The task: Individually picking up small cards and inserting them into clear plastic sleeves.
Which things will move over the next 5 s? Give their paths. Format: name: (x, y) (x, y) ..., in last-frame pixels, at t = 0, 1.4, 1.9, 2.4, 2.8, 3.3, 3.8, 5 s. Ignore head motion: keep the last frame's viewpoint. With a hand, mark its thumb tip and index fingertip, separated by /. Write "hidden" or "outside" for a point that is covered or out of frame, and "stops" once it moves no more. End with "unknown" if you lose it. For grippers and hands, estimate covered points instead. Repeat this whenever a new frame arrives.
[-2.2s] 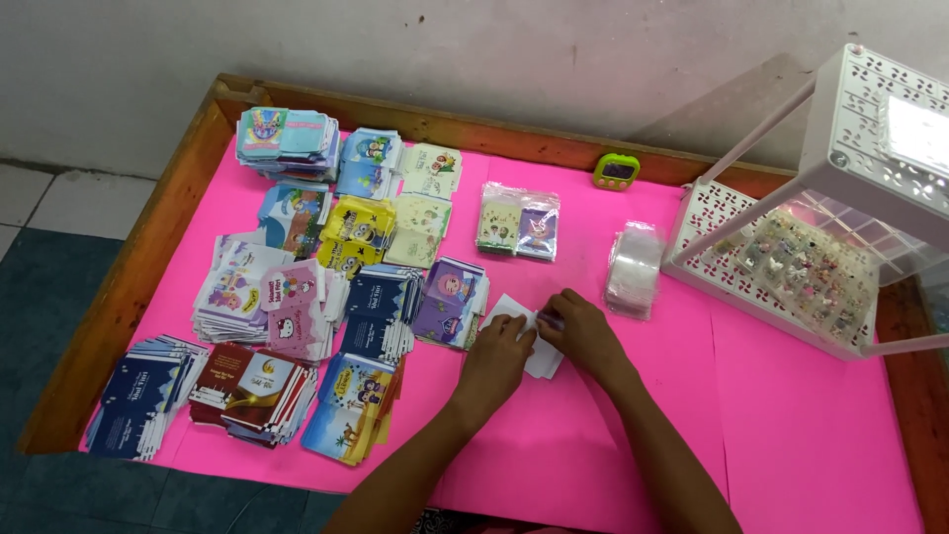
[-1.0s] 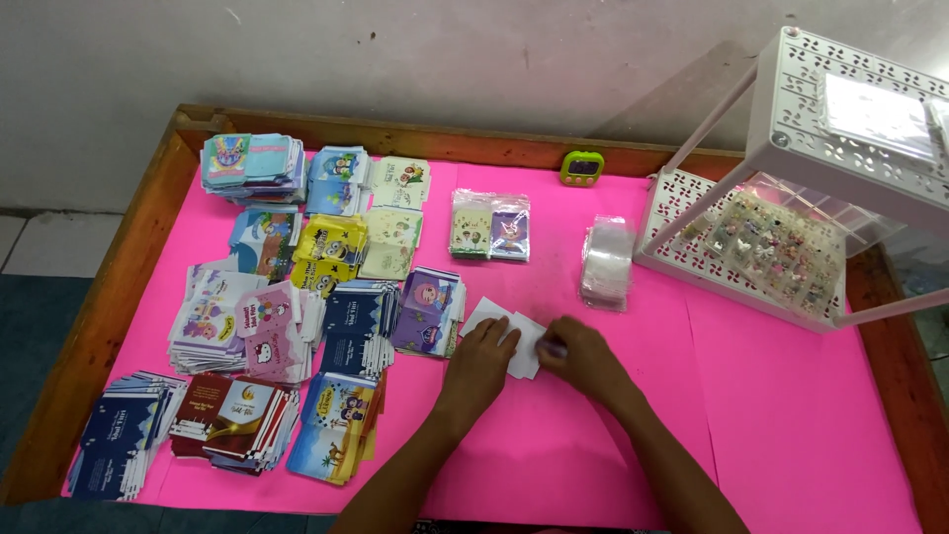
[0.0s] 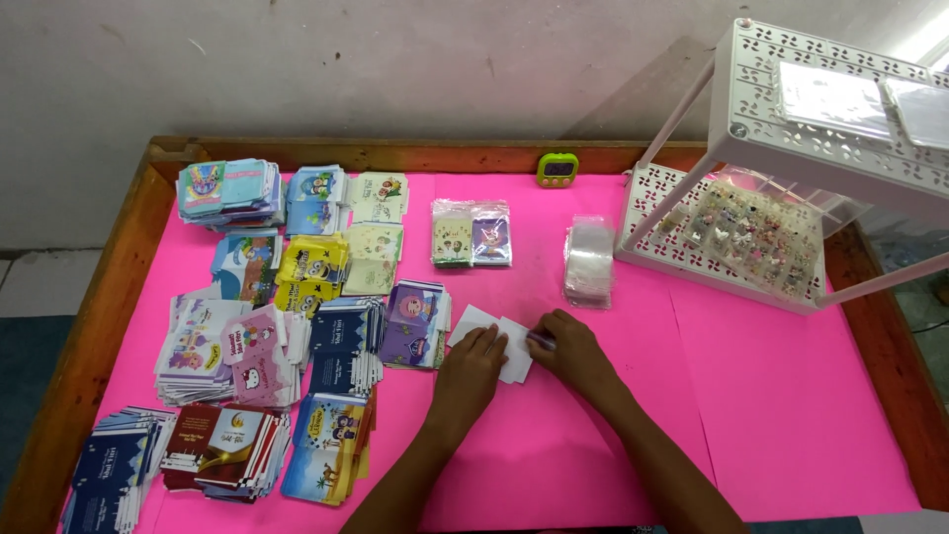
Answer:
purple cartoon card envelope with white inside: (495, 341) (520, 344) (522, 334) stops
small purple glue stick: (541, 340) (637, 281) (630, 283) stops
left hand: (504, 356)/(506, 337) (514, 389)/(516, 355) (514, 370)/(519, 348) (503, 365)/(516, 345) (499, 370)/(512, 347) stops
right hand: (528, 344)/(536, 336) (622, 287)/(652, 261) (647, 292)/(705, 278) (520, 370)/(530, 385) (517, 369)/(530, 381) (510, 375)/(523, 383) (548, 371)/(560, 381) (561, 365)/(575, 375)

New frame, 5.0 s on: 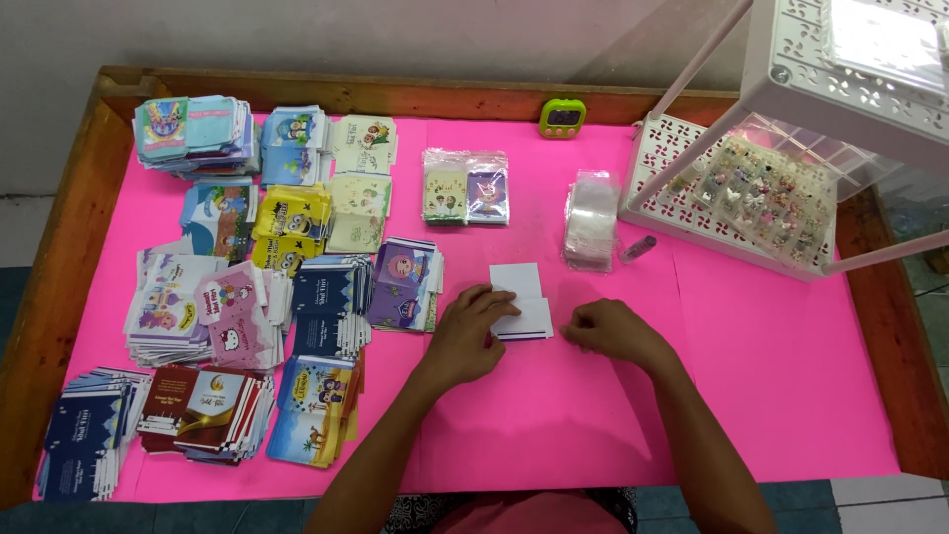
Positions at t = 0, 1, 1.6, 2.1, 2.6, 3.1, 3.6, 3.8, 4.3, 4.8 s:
purple cartoon card envelope with white inside: (520, 301) (520, 297) (519, 295) (517, 322) (519, 328) stops
left hand: (494, 342)/(517, 316) (514, 336)/(518, 330) (511, 331)/(523, 313) (532, 349)/(535, 342) (538, 330)/(535, 301) (533, 330)/(528, 310) stops
right hand: (565, 334)/(578, 344) (544, 336)/(545, 329) (548, 329)/(554, 311) (549, 310)/(548, 296) (546, 317)/(546, 304) (547, 318)/(547, 311) (552, 322)/(543, 311) (554, 322)/(549, 311) (532, 306)/(541, 315) (530, 308)/(541, 314)

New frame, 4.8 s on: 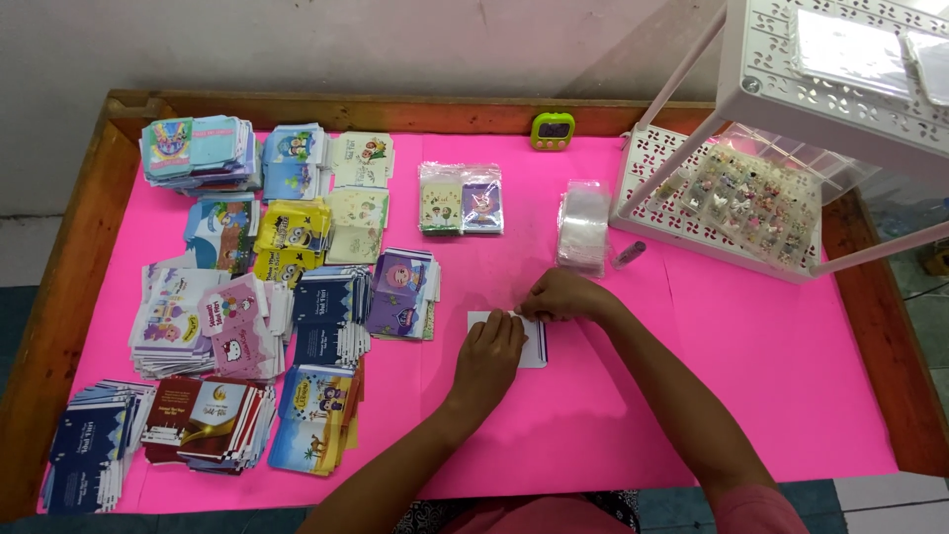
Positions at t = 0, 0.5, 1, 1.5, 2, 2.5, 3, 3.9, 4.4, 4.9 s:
purple cartoon card envelope with white inside: (512, 338) (511, 339) (510, 339) (509, 339) (518, 339) (523, 341) (526, 355) (522, 361) (526, 353) (523, 338)
left hand: (525, 336)/(516, 321) (524, 336)/(520, 316) (525, 336)/(519, 316) (521, 334)/(518, 314) (516, 331)/(517, 312) (515, 330)/(520, 310) (513, 324)/(508, 323) (511, 329)/(509, 329) (510, 337)/(508, 336) (504, 317)/(506, 313)
right hand: (524, 314)/(535, 320) (549, 314)/(563, 322) (550, 315)/(563, 324) (540, 329)/(542, 316) (541, 328)/(545, 315) (541, 329)/(544, 317) (535, 317)/(530, 313) (526, 314)/(523, 321) (537, 300)/(533, 311) (548, 293)/(538, 280)

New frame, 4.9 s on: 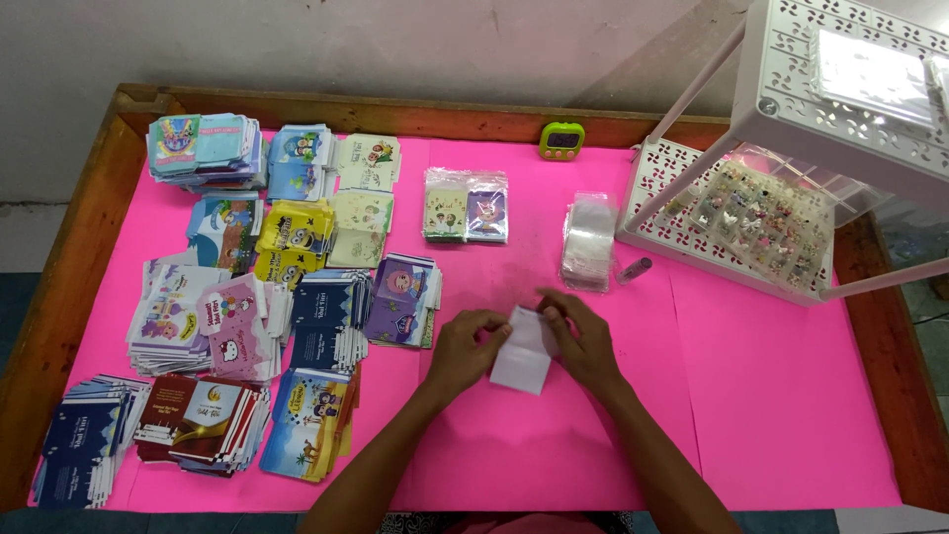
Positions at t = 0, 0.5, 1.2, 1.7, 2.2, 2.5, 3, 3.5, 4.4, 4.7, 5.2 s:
purple cartoon card envelope with white inside: (523, 352) (505, 316) (527, 314) (526, 319) (523, 311) (526, 310) (523, 302) (527, 306) (527, 342) (524, 346) (523, 366)
left hand: (505, 328)/(507, 324) (479, 303)/(481, 298) (495, 315)/(502, 307) (504, 321)/(502, 310) (501, 316)/(499, 310) (513, 328)/(506, 327) (518, 333)/(510, 319) (522, 336)/(514, 317) (498, 315)/(503, 307) (513, 328)/(510, 324) (514, 330)/(515, 332)
right hand: (551, 307)/(540, 293) (526, 335)/(519, 332) (541, 317)/(548, 311) (537, 316)/(552, 291) (530, 321)/(559, 279) (529, 323)/(549, 289) (523, 330)/(545, 293) (540, 314)/(562, 286) (528, 332)/(523, 321) (527, 331)/(520, 331) (524, 338)/(518, 346)

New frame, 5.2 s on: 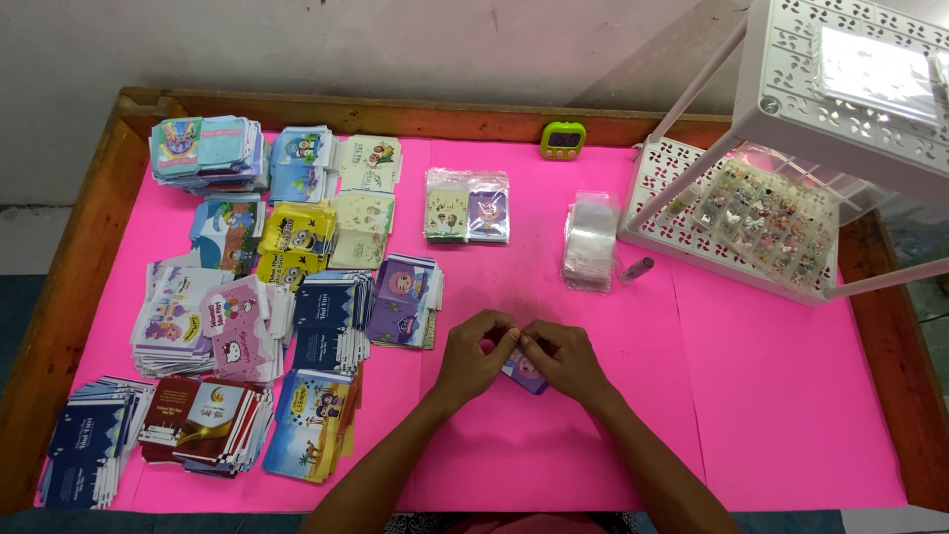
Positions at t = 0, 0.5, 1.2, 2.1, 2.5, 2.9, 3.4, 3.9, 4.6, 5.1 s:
purple cartoon card envelope with white inside: (525, 366) (501, 327) (535, 310) (534, 329) (528, 344) (527, 362) (510, 333) (532, 340) (536, 327) (535, 327)
clear plastic sleeve: hidden hidden hidden hidden hidden hidden hidden (592, 242) (543, 270) (483, 294)
left hand: (516, 330)/(516, 332) (473, 301)/(479, 303) (517, 327)/(515, 333) (514, 340)/(508, 344) (512, 321)/(506, 316) (513, 328)/(514, 333) (483, 306)/(484, 310) (517, 330)/(515, 327) (507, 315)/(498, 290) (484, 304)/(474, 287)
right hand: (526, 338)/(520, 347) (552, 329)/(547, 334) (521, 333)/(533, 309) (558, 309)/(550, 294) (530, 332)/(524, 327) (527, 338)/(522, 345) (568, 317)/(564, 319) (563, 287)/(586, 264) (549, 315)/(546, 280) (532, 332)/(544, 299)

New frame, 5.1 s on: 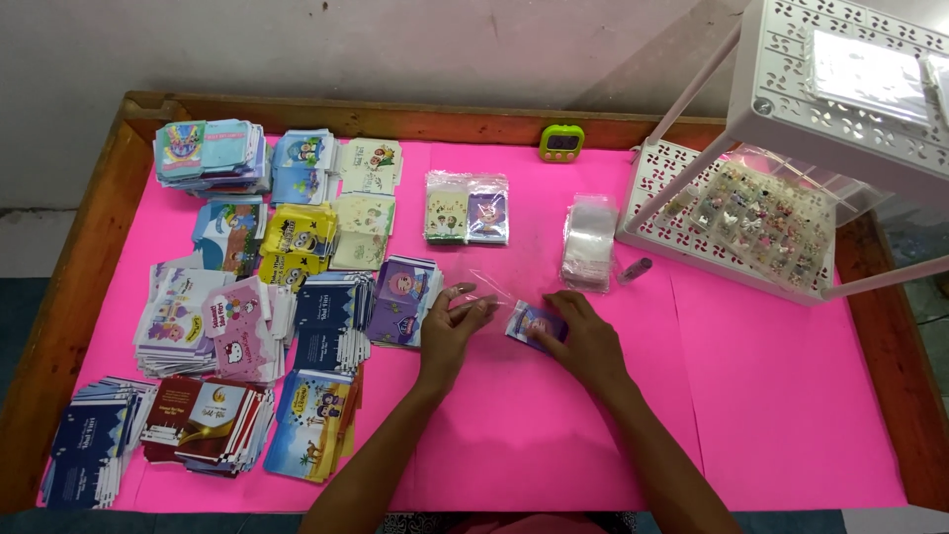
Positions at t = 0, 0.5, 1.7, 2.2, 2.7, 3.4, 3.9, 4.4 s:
purple cartoon card envelope with white inside: (535, 326) (531, 331) (523, 325) (523, 334) (523, 338) (511, 314) (503, 314) (519, 307)
clear plastic sleeve: (483, 294) (482, 292) (483, 294) (500, 305) (504, 307) (504, 308) (503, 310) (516, 307)
left hand: (485, 303)/(475, 287) (480, 300)/(476, 285) (482, 300)/(480, 287) (502, 316)/(495, 287) (507, 321)/(493, 287) (498, 313)/(480, 280) (514, 324)/(494, 290) (493, 311)/(496, 307)
right hand: (532, 332)/(545, 299) (544, 321)/(543, 307) (539, 318)/(540, 311) (533, 324)/(533, 317) (531, 328)/(531, 320) (531, 330)/(531, 324) (524, 332)/(522, 321) (539, 325)/(539, 323)

